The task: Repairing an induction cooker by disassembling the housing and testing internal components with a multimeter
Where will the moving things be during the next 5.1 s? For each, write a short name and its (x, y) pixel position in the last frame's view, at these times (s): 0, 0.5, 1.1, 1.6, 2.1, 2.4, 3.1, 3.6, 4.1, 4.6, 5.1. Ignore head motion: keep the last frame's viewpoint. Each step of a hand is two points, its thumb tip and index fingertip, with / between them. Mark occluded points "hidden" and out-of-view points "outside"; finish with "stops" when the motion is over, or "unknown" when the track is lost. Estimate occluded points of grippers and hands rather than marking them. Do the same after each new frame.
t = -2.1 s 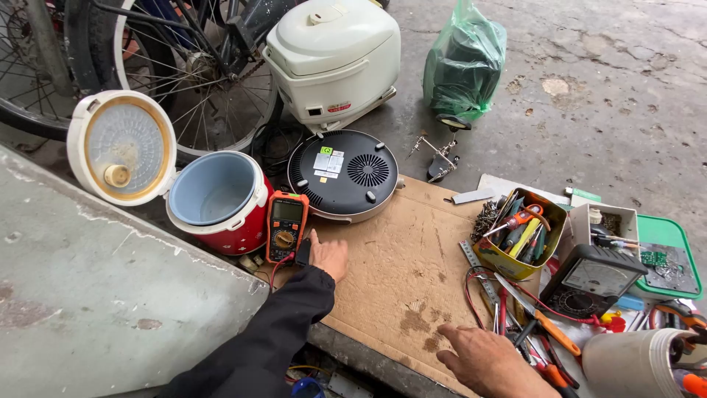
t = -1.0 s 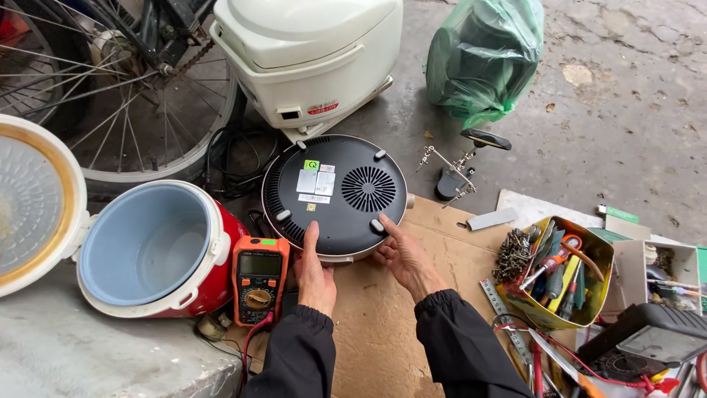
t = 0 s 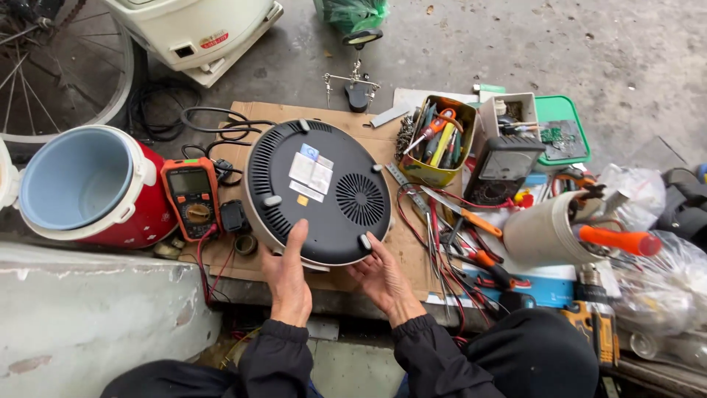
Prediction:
round black induction cooker: (317, 193) (343, 228) (332, 230) stops
left hand: (311, 220)/(277, 219) (318, 272)/(312, 256) (299, 264)/(279, 265) (320, 263)/(307, 239) (339, 244)/(322, 216) (340, 245)/(325, 218) (340, 245)/(326, 220) (342, 242)/(326, 215) (344, 243)/(327, 217) (343, 247)/(325, 222) (343, 248)/(327, 223)
right hand: (370, 236)/(362, 240) (391, 265)/(383, 260) (362, 266)/(374, 285) (473, 263)/(476, 254) (482, 259)/(477, 263) (478, 260)/(472, 264) stops

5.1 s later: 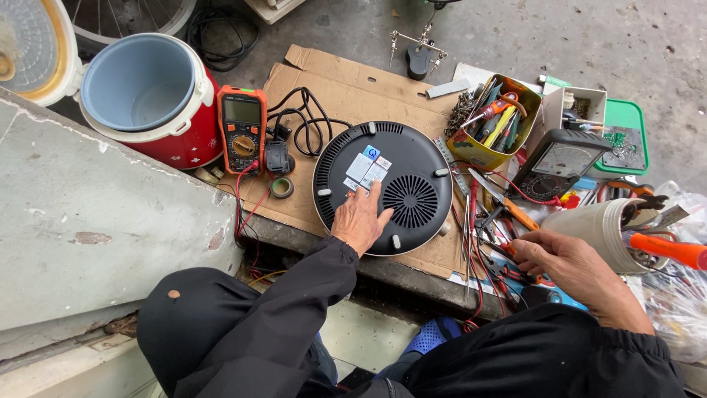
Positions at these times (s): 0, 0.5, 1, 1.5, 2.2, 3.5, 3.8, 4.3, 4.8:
left hand: (387, 210)/(375, 183) (387, 209)/(376, 184) (387, 210)/(376, 182) (388, 209)/(377, 180) (387, 195)/(367, 172) (368, 268)/(340, 232) (369, 269)/(333, 235) (380, 273)/(349, 234) (388, 267)/(384, 234)

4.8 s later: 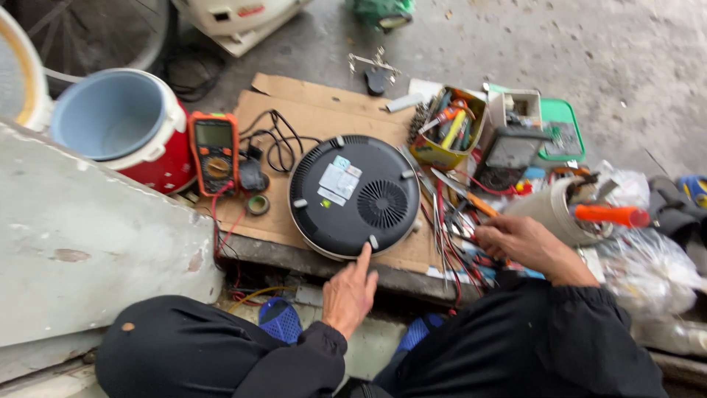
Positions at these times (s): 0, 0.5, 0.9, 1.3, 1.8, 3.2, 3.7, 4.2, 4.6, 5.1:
thin metal tweezers: hidden hidden hidden hidden (446, 230) (447, 229) (440, 230) (433, 213) (431, 189) (426, 188)
small grey rubber foot: (373, 242) (379, 244) (380, 245) (378, 244) (379, 243) (396, 282) (371, 266) hidden hidden hidden
small grey rubber foot: (408, 174) (408, 174) (408, 174) (408, 174) (408, 174) (408, 174) (408, 174) (408, 174) (415, 186) (414, 186)
left hand: (372, 276)/(364, 244) (381, 254)/(377, 239) (380, 252)/(377, 241) (376, 253)/(372, 241) (380, 255)/(371, 237) (400, 288)/(396, 281) (371, 273)/(370, 267) (376, 238)/(385, 234) (414, 201)/(410, 188) (412, 200)/(407, 192)
right hand: (482, 232)/(481, 245) (486, 235)/(484, 237) (467, 242)/(468, 242) (442, 271)/(449, 274) (460, 243)/(459, 236) (429, 250)/(426, 247) (429, 234)/(420, 244) (434, 221)/(423, 226) (436, 198)/(426, 190) (433, 199)/(422, 193)

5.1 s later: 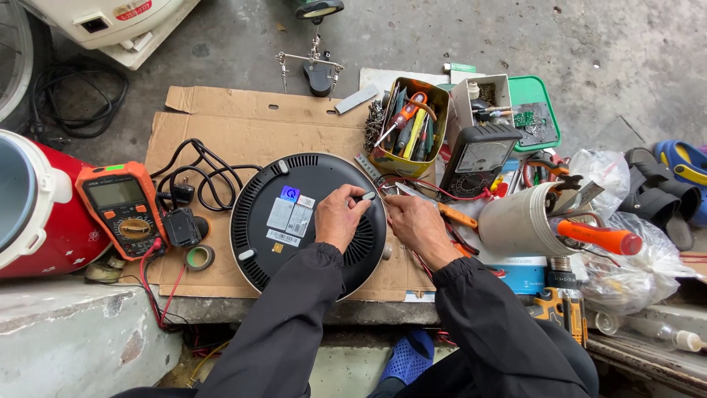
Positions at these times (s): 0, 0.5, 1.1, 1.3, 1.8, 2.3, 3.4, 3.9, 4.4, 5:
thin metal tweezers: (382, 196) (379, 197) (377, 193) (378, 200) (379, 202) (406, 194) (364, 196) (363, 196) (368, 195) (369, 194)
left hand: (369, 207)/(363, 198) (367, 206)/(361, 198) (365, 206)/(360, 199) (364, 208)/(364, 193) (368, 201)/(365, 201) (368, 197)/(357, 197) (292, 182)/(288, 172) (296, 177)/(285, 169) (294, 181)/(283, 171) (293, 179)/(279, 172)
right hand: (391, 210)/(379, 201) (391, 212)/(378, 202) (385, 197)/(383, 201) (391, 210)/(379, 209) (392, 211)/(382, 204) (428, 207)/(412, 199) (382, 203)/(372, 201) (382, 206)/(372, 205) (386, 205)/(378, 204) (387, 203)/(375, 199)

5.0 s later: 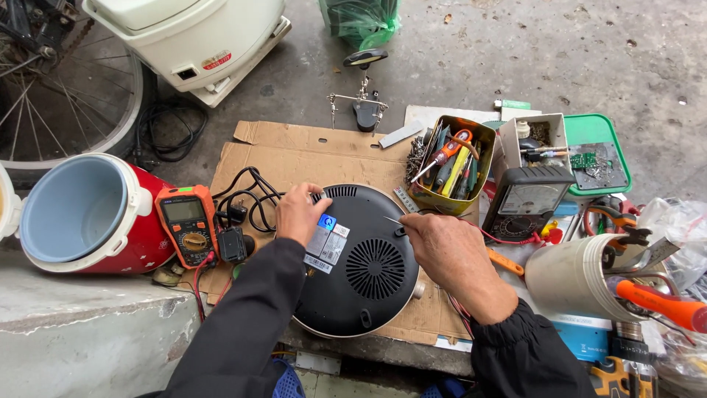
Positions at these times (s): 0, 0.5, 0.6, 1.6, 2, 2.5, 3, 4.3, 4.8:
thin metal tweezers: (395, 221) (398, 222) (395, 217) hidden hidden (279, 255) (306, 287) (342, 276) (338, 287)
small grey rubber foot: (317, 197) (283, 210) (263, 229) hidden hidden hidden hidden hidden hidden
small grey rubber foot: (276, 272) (276, 272) (276, 272) (289, 274) (285, 269) (284, 268) (294, 259) (287, 265) (274, 280)
left hand: (331, 202)/(318, 195) (283, 187)/(284, 191) (266, 207)/(264, 210) (299, 278)/(286, 267) (290, 263)/(278, 262) (278, 264)/(282, 260) (301, 254)/(297, 248) (294, 260)/(291, 255) (300, 268)/(276, 272)
right hand: (412, 231)/(402, 226) (410, 231)/(404, 230) (405, 228)/(401, 228) (397, 255)/(401, 259) (374, 262)/(371, 262) (298, 271)/(292, 253) (318, 286)/(320, 274) (326, 275)/(327, 275) (319, 285)/(321, 286)

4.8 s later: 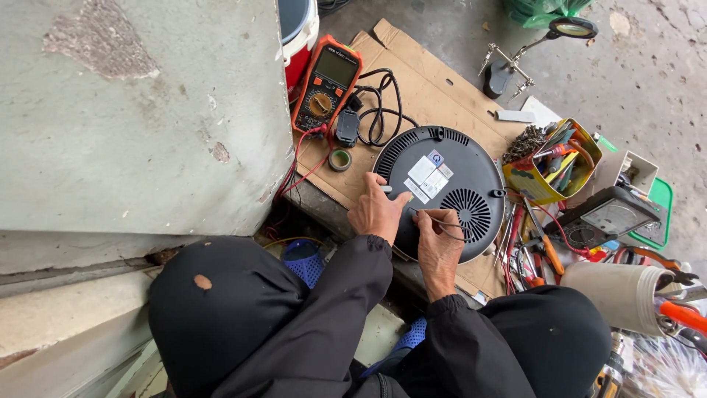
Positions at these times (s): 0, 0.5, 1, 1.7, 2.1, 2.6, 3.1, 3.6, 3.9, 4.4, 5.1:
thin metal tweezers: (440, 222) (437, 206) (422, 220) (418, 223) (424, 223) (429, 211) (427, 210) (431, 207) stops
left hand: (407, 192)/(381, 185) (386, 185)/(384, 186) (381, 185)/(381, 185) (384, 187)/(383, 186) (384, 187)/(382, 185) (385, 186)/(384, 185) (385, 187)/(384, 187) (385, 187)/(383, 186) (394, 191)/(384, 186) (395, 190)/(386, 186) (390, 198)/(392, 186)
right hand: (422, 213)/(423, 214) (414, 191)/(417, 194) (408, 207)/(406, 203) (409, 209)/(407, 204) (411, 207)/(409, 202) (406, 197)/(401, 194) (408, 196)/(403, 193) (407, 195)/(402, 196) (409, 197)/(404, 194) (411, 194)/(406, 192) (410, 191)/(404, 191)

